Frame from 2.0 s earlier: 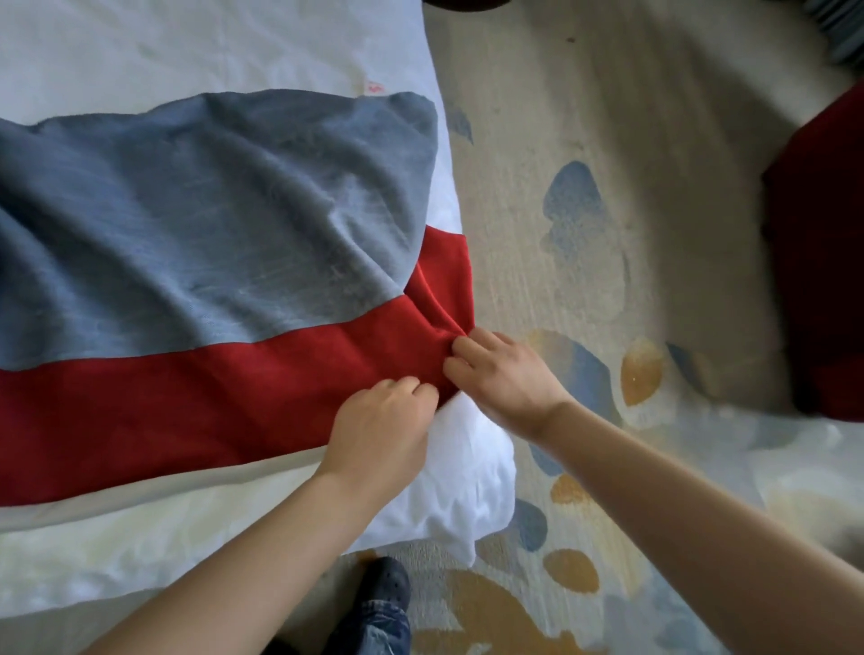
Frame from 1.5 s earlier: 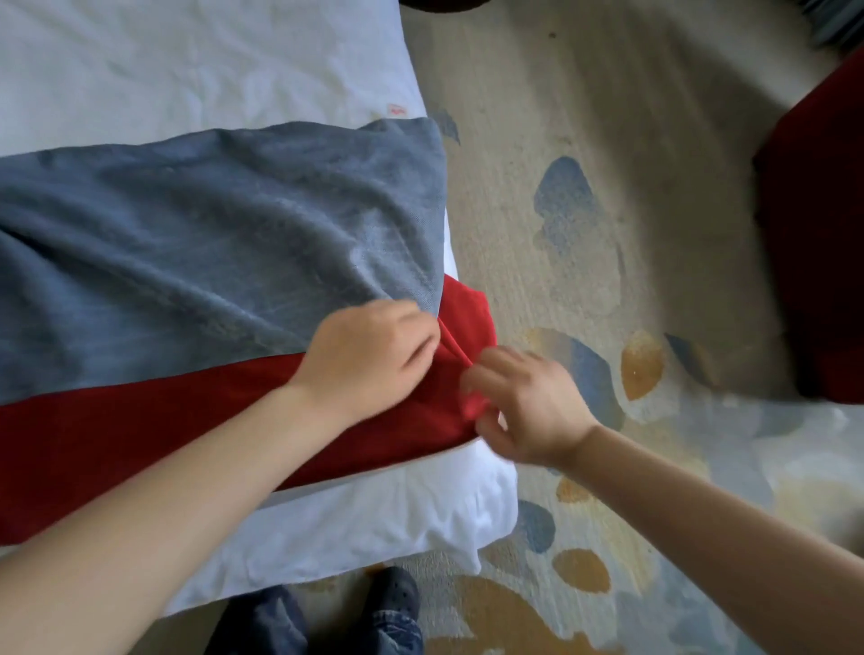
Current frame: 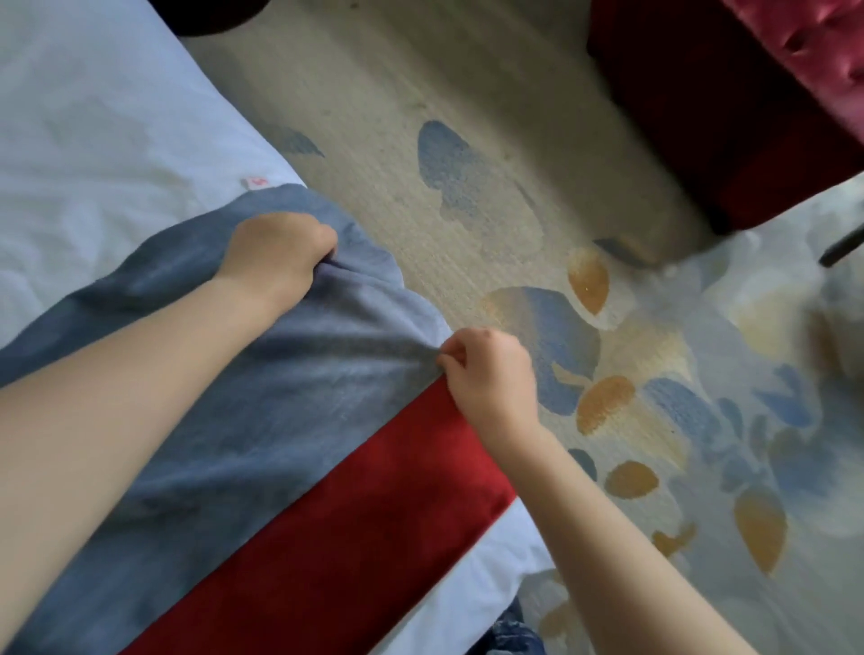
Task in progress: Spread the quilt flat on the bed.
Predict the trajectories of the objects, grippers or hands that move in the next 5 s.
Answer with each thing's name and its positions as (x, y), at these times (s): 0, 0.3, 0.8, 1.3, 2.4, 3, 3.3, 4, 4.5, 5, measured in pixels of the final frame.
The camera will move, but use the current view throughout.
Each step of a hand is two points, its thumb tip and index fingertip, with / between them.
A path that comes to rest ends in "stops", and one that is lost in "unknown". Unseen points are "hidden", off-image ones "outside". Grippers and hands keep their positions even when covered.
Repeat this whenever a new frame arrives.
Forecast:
gray-blue and red bed runner quilt: (277, 425) (291, 443) (206, 474) (222, 453) (191, 449) (103, 485) (102, 493) (81, 549) (66, 641) outside
left hand: (307, 247)/(321, 251) (357, 226)/(382, 223) (134, 298)/(127, 294) (65, 253)/(73, 265) outside outside outside outside/(245, 636) outside outside
right hand: (445, 356)/(440, 358) (505, 384)/(490, 372) (254, 258)/(222, 244) (258, 179)/(251, 181) (230, 180)/(211, 188) (97, 238)/(85, 241) (125, 279)/(65, 253) (391, 603)/(393, 560) (459, 564)/(449, 571) outside/(343, 651)

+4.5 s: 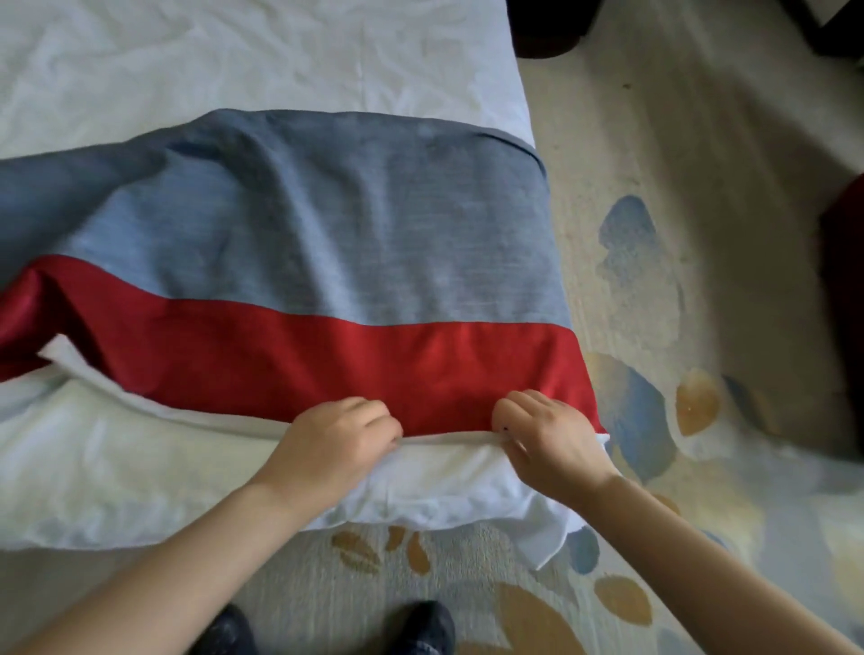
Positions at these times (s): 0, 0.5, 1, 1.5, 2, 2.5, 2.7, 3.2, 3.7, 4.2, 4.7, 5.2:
gray-blue and red bed runner quilt: (311, 277) (240, 276) (79, 285) outside outside (38, 257) (32, 258) outside (33, 226) (29, 196) (39, 205) outside
left hand: (393, 438)/(385, 450) (208, 439)/(237, 425) (23, 423)/(40, 368) outside outside outside outside/(20, 193) outside outside outside outside outside
right hand: (511, 439)/(506, 432) (409, 431)/(409, 424) (154, 410)/(161, 382) (109, 509)/(71, 489) (74, 247)/(87, 256) (118, 157)/(99, 158) (112, 168)/(102, 176) (104, 101)/(90, 99) (164, 109)/(160, 108) (161, 117)/(156, 116) (127, 97)/(127, 99) outside

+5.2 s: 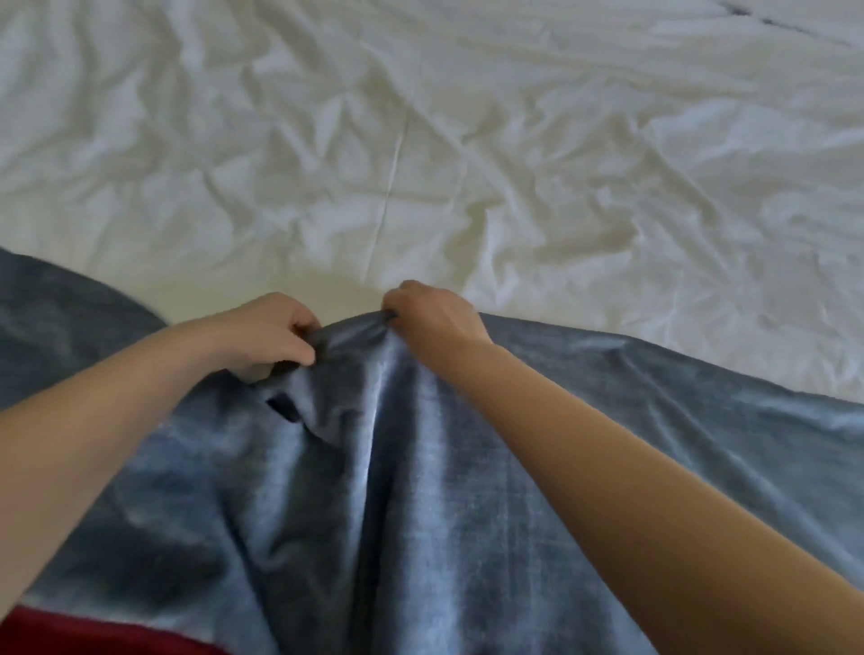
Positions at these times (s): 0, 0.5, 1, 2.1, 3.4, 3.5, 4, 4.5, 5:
gray-blue and red bed runner quilt: (391, 479) (268, 448) (252, 435) (242, 458) (353, 604) (351, 621) (358, 608) (326, 654) outside
left hand: (304, 362)/(317, 357) (266, 296)/(258, 304) (220, 291)/(214, 289) (162, 257)/(199, 238) outside outside outside outside outside
right hand: (408, 313)/(393, 310) (299, 278)/(312, 301) (322, 261)/(330, 263) (430, 309)/(425, 268) outside outside outside outside outside

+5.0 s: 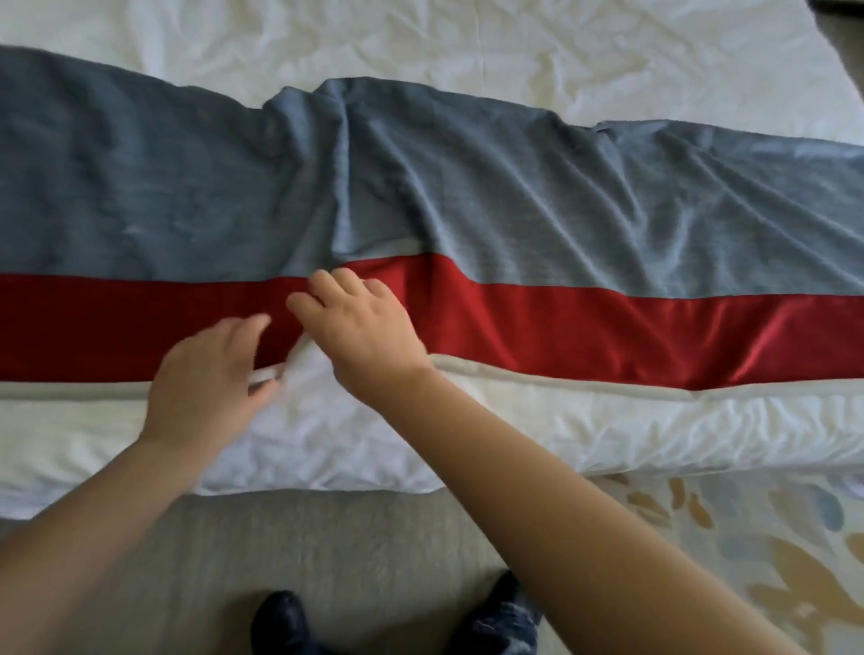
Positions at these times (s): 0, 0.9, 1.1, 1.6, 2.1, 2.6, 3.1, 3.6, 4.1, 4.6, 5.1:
gray-blue and red bed runner quilt: (425, 243) (230, 243) (232, 234) (275, 233) (204, 241) outside outside outside outside outside outside
left hand: (264, 393)/(257, 330) (24, 374)/(49, 373) (4, 357)/(23, 349) (84, 361)/(102, 368) (32, 387)/(69, 335) outside outside outside outside outside outside
right hand: (344, 330)/(305, 309) (264, 400)/(248, 391) (257, 385)/(231, 370) (259, 379)/(244, 365) (162, 386)/(165, 367) outside outside outside outside outside outside

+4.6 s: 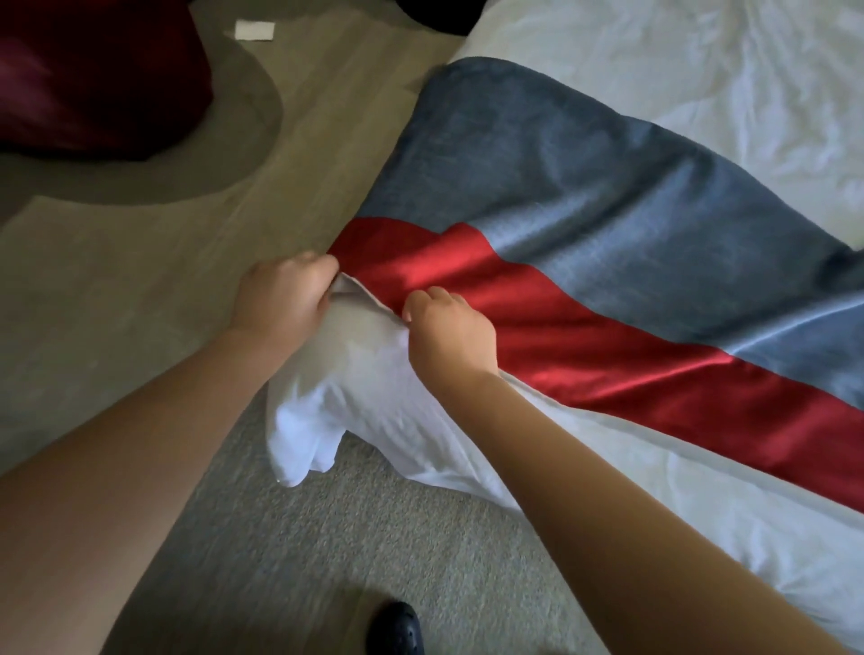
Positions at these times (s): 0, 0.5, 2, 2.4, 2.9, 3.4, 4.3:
gray-blue and red bed runner quilt: (607, 263) (573, 250) (607, 248) (569, 215) (566, 205) (565, 198) (641, 240)
left hand: (316, 287)/(313, 287) (256, 255)/(267, 261) (561, 93)/(574, 91) (502, 61)/(510, 68) (538, 56)/(527, 73) (508, 41)/(509, 49) (637, 88)/(629, 95)
right hand: (426, 323)/(412, 309) (427, 291)/(418, 286) (655, 156)/(654, 157) (616, 112)/(625, 109) (636, 103)/(637, 116) (625, 89)/(634, 93) (746, 149)/(740, 159)

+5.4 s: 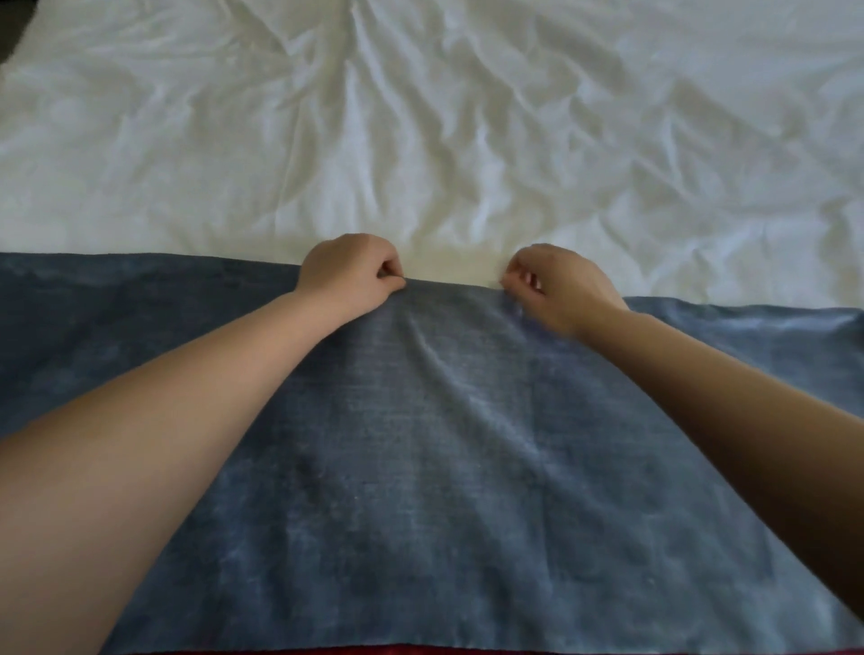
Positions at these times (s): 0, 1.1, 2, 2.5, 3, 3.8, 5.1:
gray-blue and red bed runner quilt: (445, 459) (491, 466) (537, 485) (579, 475) (692, 464) (715, 486) outside
left hand: (403, 272)/(399, 277) (496, 276)/(486, 281) (515, 279)/(513, 274) (503, 282)/(505, 282) (690, 286)/(673, 288) (714, 291)/(695, 291) outside/(838, 298)
right hand: (503, 277)/(508, 282) (636, 294)/(641, 302) (719, 312)/(691, 296) (693, 286)/(701, 297) (784, 293)/(773, 301) outside/(863, 311) outside

